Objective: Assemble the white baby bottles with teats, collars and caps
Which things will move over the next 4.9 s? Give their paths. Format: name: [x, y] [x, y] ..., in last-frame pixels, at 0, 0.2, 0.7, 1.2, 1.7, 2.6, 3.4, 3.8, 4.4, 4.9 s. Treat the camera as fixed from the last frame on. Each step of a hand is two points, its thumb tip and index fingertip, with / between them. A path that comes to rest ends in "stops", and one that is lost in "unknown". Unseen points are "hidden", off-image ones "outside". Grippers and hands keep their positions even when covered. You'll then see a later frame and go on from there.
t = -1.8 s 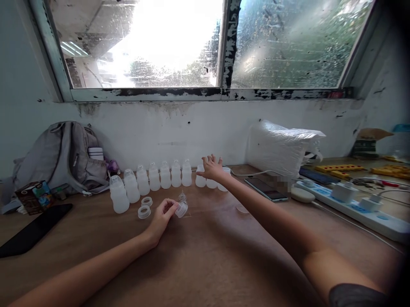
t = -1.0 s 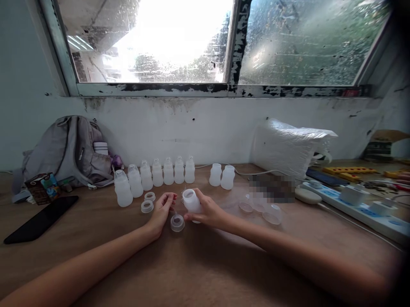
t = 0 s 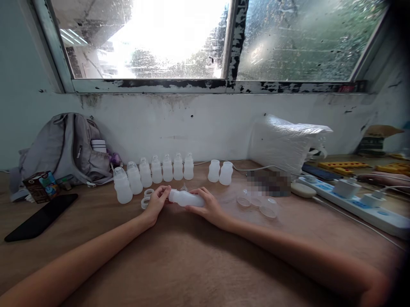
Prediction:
white baby bottle: [188, 200] [189, 199] [191, 201] [191, 205] [191, 203] [195, 200] [194, 200] [194, 198] [194, 204] [196, 208]
white collar with teat: [172, 195] [173, 196] [174, 199] [175, 203] [173, 201] [179, 194] [178, 195] [178, 194] [178, 201] [180, 203]
left hand: [170, 187]/[172, 191] [172, 188]/[172, 191] [173, 189]/[171, 199] [176, 191]/[173, 201] [174, 191]/[171, 200] [177, 196]/[174, 188] [173, 191]/[173, 187] [174, 192]/[173, 188] [183, 203]/[182, 197] [184, 208]/[185, 197]
right hand: [188, 208]/[189, 196] [189, 207]/[189, 194] [191, 207]/[189, 194] [195, 209]/[186, 202] [192, 211]/[190, 196] [194, 197]/[194, 198] [193, 199]/[192, 197] [192, 203]/[193, 192] [193, 206]/[194, 201] [195, 200]/[199, 206]

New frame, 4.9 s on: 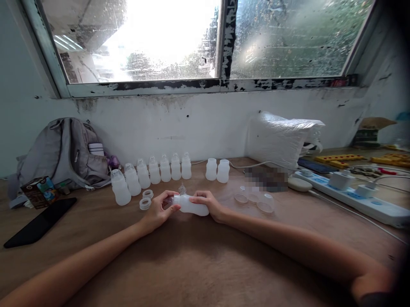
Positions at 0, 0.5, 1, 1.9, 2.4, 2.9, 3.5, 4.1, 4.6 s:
white baby bottle: [192, 206] [177, 202] [178, 200] [181, 202] [177, 199] [181, 208] [183, 220] [186, 182] [194, 169]
white collar with teat: [176, 201] [174, 184] [182, 184] [191, 191] [191, 195] [197, 207] [202, 217] [194, 167] [196, 159]
clear bottle cap: [265, 203] [265, 203] [265, 203] [212, 205] [209, 191] [205, 206] [208, 217] [195, 162] [195, 155]
white collar ring: [145, 204] [145, 204] [145, 204] [145, 204] [145, 204] [145, 204] [145, 204] [145, 204] [155, 204]
left hand: [180, 206]/[180, 196] [178, 196]/[180, 188] [183, 203]/[183, 194] [185, 207]/[186, 201] [183, 201]/[180, 195] [187, 213]/[185, 201] [188, 230]/[185, 215] [182, 212]/[180, 187] [158, 209]/[160, 200]
right hand: [190, 198]/[195, 203] [186, 203]/[181, 198] [222, 194]/[220, 196] [211, 202]/[209, 201] [217, 187]/[215, 187] [212, 199]/[207, 197] [214, 220]/[214, 218] [196, 160]/[192, 160] [196, 153]/[193, 151]

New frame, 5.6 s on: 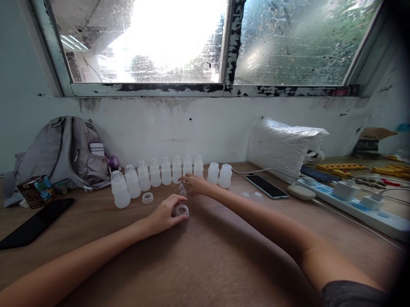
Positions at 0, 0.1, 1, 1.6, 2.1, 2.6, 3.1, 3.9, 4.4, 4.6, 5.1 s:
white collar ring: [182, 211] [185, 211] [185, 208] [188, 218] [184, 218] [192, 210] [190, 210] [194, 215] [188, 203] [187, 203] [192, 211]
clear silicone teat: [182, 190] [183, 190] [193, 210] hidden hidden [200, 216] [196, 215] [199, 221] [203, 210] [202, 212] [203, 219]
left hand: [186, 217]/[188, 202] [190, 219]/[192, 202] [189, 216]/[188, 201] [191, 225]/[191, 211] [193, 227]/[186, 217] [192, 217]/[192, 205] [190, 214]/[190, 209] [191, 223]/[194, 215] [184, 203]/[188, 198] [184, 204]/[186, 198] [190, 212]/[188, 210]
right hand: [185, 184]/[180, 182] [185, 185]/[182, 184] [196, 196]/[199, 195] [193, 209]/[188, 209] [188, 216]/[187, 216] [193, 199]/[193, 204] [191, 210]/[188, 206] [197, 213]/[195, 206] [191, 207]/[189, 199] [191, 209]/[189, 199] [195, 212]/[194, 208]

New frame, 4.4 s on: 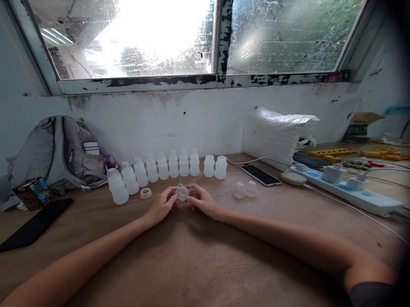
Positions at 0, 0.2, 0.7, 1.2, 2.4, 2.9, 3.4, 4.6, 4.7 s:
white baby bottle: [209, 166] [209, 166] [209, 166] [209, 166] [180, 193] [181, 185] [183, 186] stops
white collar ring: [183, 194] [182, 194] [186, 201] [181, 198] [166, 186] [163, 183] [167, 186] stops
clear silicone teat: [183, 193] [182, 193] [186, 200] [179, 197] hidden hidden hidden hidden hidden
left hand: [179, 194]/[183, 190] [179, 196]/[181, 190] [185, 203]/[183, 201] [181, 199]/[179, 189] [162, 181]/[166, 188] [159, 179]/[163, 185] [164, 182]/[164, 187] [165, 182]/[165, 183] [166, 183]/[165, 182]
right hand: [186, 198]/[184, 191] [186, 200]/[184, 190] [191, 202]/[190, 198] [205, 157]/[210, 151] [180, 204]/[178, 181] [183, 195]/[184, 182] [187, 193]/[187, 181] stops

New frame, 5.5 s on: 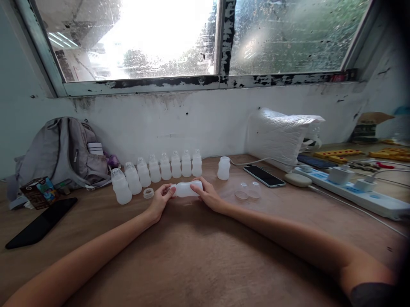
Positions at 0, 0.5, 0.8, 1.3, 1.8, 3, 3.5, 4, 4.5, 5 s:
white baby bottle: [189, 189] [192, 191] [185, 196] [182, 197] stops
white collar ring: [174, 190] [178, 190] [176, 182] [181, 183] [181, 183] [183, 184] [183, 183] [183, 181] [184, 184] [184, 185]
clear silicone teat: hidden [173, 190] [172, 177] [181, 179] [181, 179] [183, 179] [183, 179] [184, 176] hidden hidden
clear bottle cap: [242, 191] [242, 191] [242, 191] [242, 191] [242, 191] [181, 167] [181, 173] [183, 173] [184, 180] [183, 180]
left hand: [176, 187]/[176, 186] [180, 195]/[177, 183] [173, 184]/[172, 180] [180, 191]/[183, 184] [180, 191]/[182, 185] [186, 204]/[184, 186] [186, 204]/[184, 187] [187, 203]/[184, 186] [186, 204]/[188, 193] [186, 204]/[189, 192]
right hand: [193, 185]/[192, 185] [194, 182]/[194, 186] [187, 196]/[185, 187] [187, 204]/[184, 192] [244, 188]/[236, 184] [176, 163]/[185, 164] [174, 174]/[180, 173] [163, 151]/[170, 155] [153, 181]/[160, 174] [154, 180]/[161, 179]

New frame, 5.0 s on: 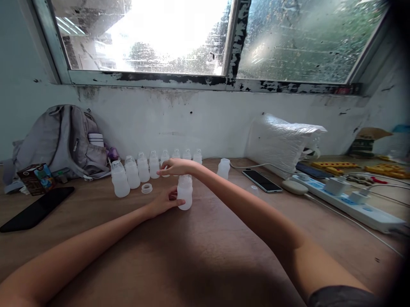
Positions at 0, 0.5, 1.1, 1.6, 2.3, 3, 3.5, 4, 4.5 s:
white baby bottle: [184, 196] [185, 196] [185, 197] [184, 195] [202, 171] [208, 167] stops
white collar ring: [185, 182] [186, 180] [184, 179] [182, 178] [203, 159] [210, 157] stops
clear bottle cap: [185, 177] [186, 176] [184, 174] [182, 172] [203, 152] [210, 153] stops
white collar ring: [147, 188] [147, 188] [147, 188] [147, 188] [147, 188] [147, 188] [147, 188] [158, 190] [169, 191]
left hand: [186, 201]/[189, 190] [186, 201]/[189, 190] [188, 202]/[189, 191] [186, 199]/[188, 188] [184, 202]/[188, 194] [185, 207]/[189, 201] [183, 203]/[186, 196] [155, 191]/[157, 186] [174, 192]/[172, 185]
right hand: [156, 175]/[162, 174] [159, 173]/[163, 174] [177, 168]/[177, 173] [180, 181]/[178, 167] [199, 157]/[199, 150] [208, 157]/[210, 149] [205, 147]/[207, 143] [188, 191]/[182, 187] [189, 192]/[183, 184]

